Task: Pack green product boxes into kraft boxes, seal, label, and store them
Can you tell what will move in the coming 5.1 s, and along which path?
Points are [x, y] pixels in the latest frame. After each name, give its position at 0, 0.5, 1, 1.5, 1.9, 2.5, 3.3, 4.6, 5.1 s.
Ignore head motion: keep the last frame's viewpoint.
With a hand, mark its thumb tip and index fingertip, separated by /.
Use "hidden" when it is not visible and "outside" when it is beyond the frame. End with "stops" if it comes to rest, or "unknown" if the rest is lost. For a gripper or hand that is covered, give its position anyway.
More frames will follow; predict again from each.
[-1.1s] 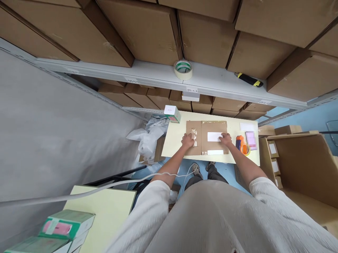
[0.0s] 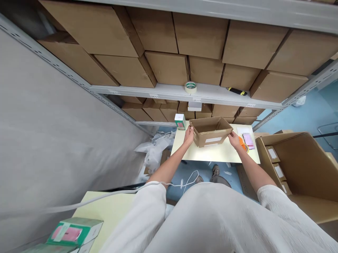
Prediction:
small kraft box with white labels: [211, 132] [209, 134] [210, 133] [210, 134] [210, 134] [210, 133] [209, 135] [207, 140] [209, 140]
right hand: [228, 134]/[227, 133] [228, 128]/[226, 132] [226, 127]/[226, 128] [222, 128]/[223, 126] [223, 124]/[227, 118] [223, 126]/[222, 126] [221, 133]/[221, 130] [219, 138]/[218, 133] [219, 138]/[218, 133]

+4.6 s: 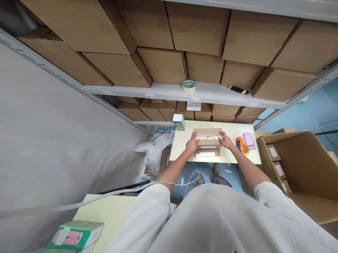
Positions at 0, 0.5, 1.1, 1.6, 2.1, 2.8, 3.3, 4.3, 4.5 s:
orange and blue tape dispenser: [242, 145] [242, 145] [243, 144] [244, 143] [223, 128] [211, 130] [212, 129] [209, 131] [206, 131]
left hand: [200, 138]/[197, 132] [205, 143]/[207, 136] [206, 141]/[209, 137] [207, 141]/[209, 136] [205, 142]/[210, 136] [204, 142]/[209, 137] [202, 137]/[206, 134] [201, 131]/[196, 124] [200, 131]/[192, 125]
right hand: [219, 139]/[219, 134] [219, 139]/[219, 133] [240, 147]/[241, 147] [238, 147]/[239, 148] [228, 129]/[226, 129] [220, 129]/[220, 128] [218, 136]/[222, 130] [218, 136]/[219, 131] [216, 137]/[216, 131]

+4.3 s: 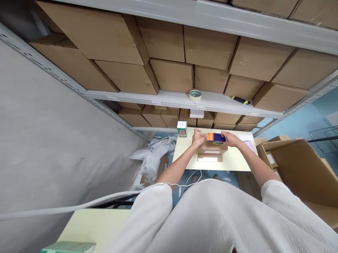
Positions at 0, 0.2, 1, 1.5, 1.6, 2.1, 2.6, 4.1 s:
orange and blue tape dispenser: [217, 138] [214, 139] [215, 137] [214, 137] [215, 137] [214, 137] [216, 137] [240, 142]
left hand: [206, 138]/[201, 132] [204, 138]/[197, 132] [192, 140]/[186, 136] [196, 141]/[192, 139] [197, 142]/[194, 139] [199, 142]/[198, 137] [207, 147]/[207, 133] [206, 147]/[206, 133]
right hand: [223, 144]/[224, 138] [221, 144]/[221, 138] [222, 141]/[222, 136] [222, 141]/[222, 136] [222, 141]/[222, 136] [221, 141]/[220, 136] [222, 140]/[220, 136] [247, 145]/[242, 142]

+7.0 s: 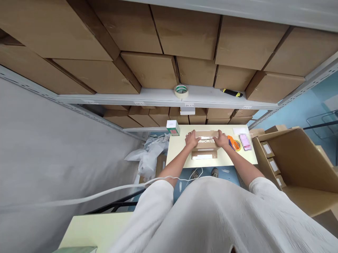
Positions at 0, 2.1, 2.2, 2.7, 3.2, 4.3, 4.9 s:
small kraft box with white labels: [205, 144] [205, 135] [205, 135] [205, 134] [204, 137] [204, 136] [206, 133]
left hand: [200, 137]/[195, 130] [193, 137]/[188, 133] [193, 137]/[191, 131] [198, 143]/[200, 140] [196, 147]/[190, 134] [197, 148]/[196, 138] [213, 189]/[205, 177]

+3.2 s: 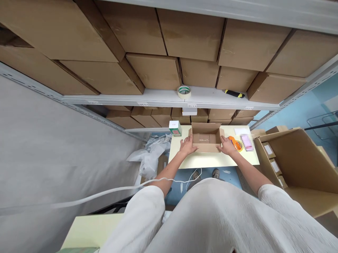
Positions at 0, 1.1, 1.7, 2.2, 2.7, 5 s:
left hand: [198, 147]/[193, 134] [200, 148]/[198, 138] [216, 189]/[208, 177] outside outside outside
right hand: [217, 145]/[218, 137] [222, 147]/[221, 140] [231, 176]/[225, 169] [213, 238]/[203, 231] outside unknown

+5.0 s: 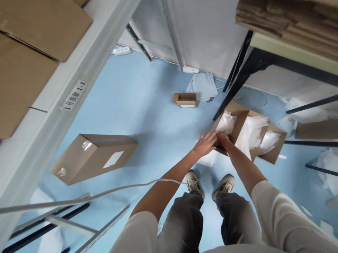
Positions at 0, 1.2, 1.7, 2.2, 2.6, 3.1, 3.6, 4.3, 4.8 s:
bunch of white packing scraps: hidden [252, 134] outside hidden hidden hidden outside outside outside
left hand: [215, 147]/[218, 139] [251, 159]/[267, 141] unknown

